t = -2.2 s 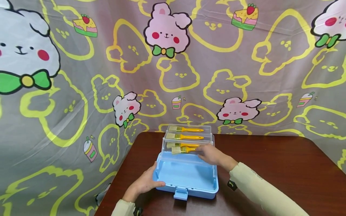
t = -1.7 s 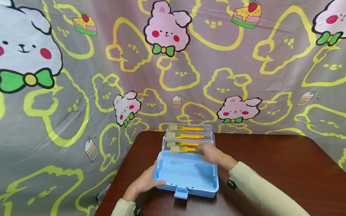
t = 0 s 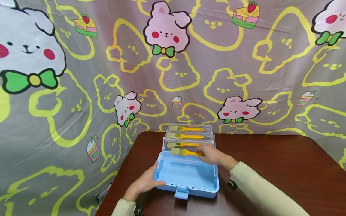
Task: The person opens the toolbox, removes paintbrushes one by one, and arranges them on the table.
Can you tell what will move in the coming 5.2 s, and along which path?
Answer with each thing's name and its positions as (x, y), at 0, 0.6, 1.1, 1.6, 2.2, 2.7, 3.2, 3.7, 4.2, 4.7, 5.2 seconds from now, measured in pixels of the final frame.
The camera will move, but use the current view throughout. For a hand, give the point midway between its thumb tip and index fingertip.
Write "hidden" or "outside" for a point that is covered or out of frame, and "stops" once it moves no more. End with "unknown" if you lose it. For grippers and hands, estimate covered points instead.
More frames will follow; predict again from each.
yellow-handled paintbrush: (185, 152) (186, 152) (187, 150) (191, 150) (201, 147) (213, 143) (228, 141) (237, 145) (241, 151) (245, 153) (243, 155)
right hand: (195, 155) (196, 153) (197, 153) (202, 153) (211, 152) (224, 148) (240, 147) (249, 151) (252, 157) (256, 159) (252, 163)

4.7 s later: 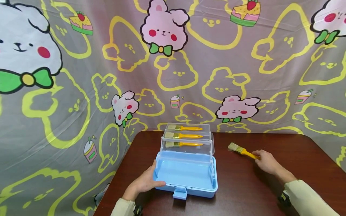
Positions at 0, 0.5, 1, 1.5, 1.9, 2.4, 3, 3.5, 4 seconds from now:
yellow-handled paintbrush: (243, 152) (242, 153) (242, 157) (240, 158) stops
right hand: (254, 158) (250, 162) (247, 166) (243, 168) (241, 169) (239, 169) (238, 169) (237, 160) (222, 153)

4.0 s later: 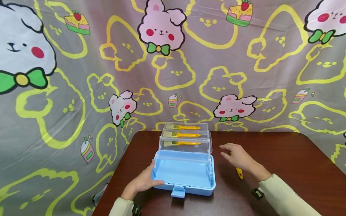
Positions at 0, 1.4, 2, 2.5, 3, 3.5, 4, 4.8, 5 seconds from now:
right hand: (220, 151) (195, 151) (191, 152) unknown

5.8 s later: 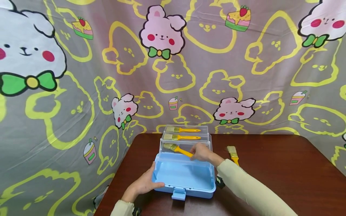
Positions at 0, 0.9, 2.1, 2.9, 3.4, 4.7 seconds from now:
yellow-handled paintbrush: (178, 149) (179, 148) (183, 149) (200, 145) (218, 144) (251, 152)
right hand: (190, 158) (186, 153) (194, 153) (213, 151) (230, 151) (263, 160)

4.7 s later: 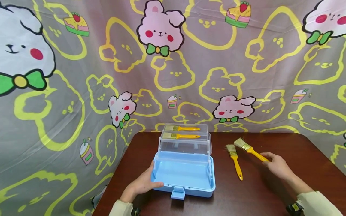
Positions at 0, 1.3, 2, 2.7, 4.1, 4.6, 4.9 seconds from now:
yellow-handled paintbrush: (251, 151) (255, 158) (254, 160) (252, 159) (250, 154) stops
right hand: (263, 159) (259, 168) (255, 170) (251, 170) (232, 147) (215, 138) (208, 136)

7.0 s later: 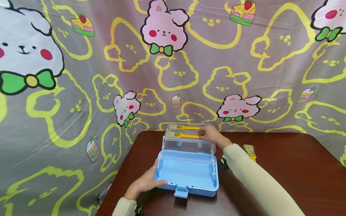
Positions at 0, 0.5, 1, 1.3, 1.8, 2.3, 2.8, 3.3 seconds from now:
yellow-handled paintbrush: (182, 135) (182, 135) (182, 135) (183, 135) (183, 135) (188, 136) (193, 136) (199, 134)
right hand: (198, 137) (197, 137) (198, 136) (197, 136) (196, 136) (201, 135) (203, 135) (211, 135)

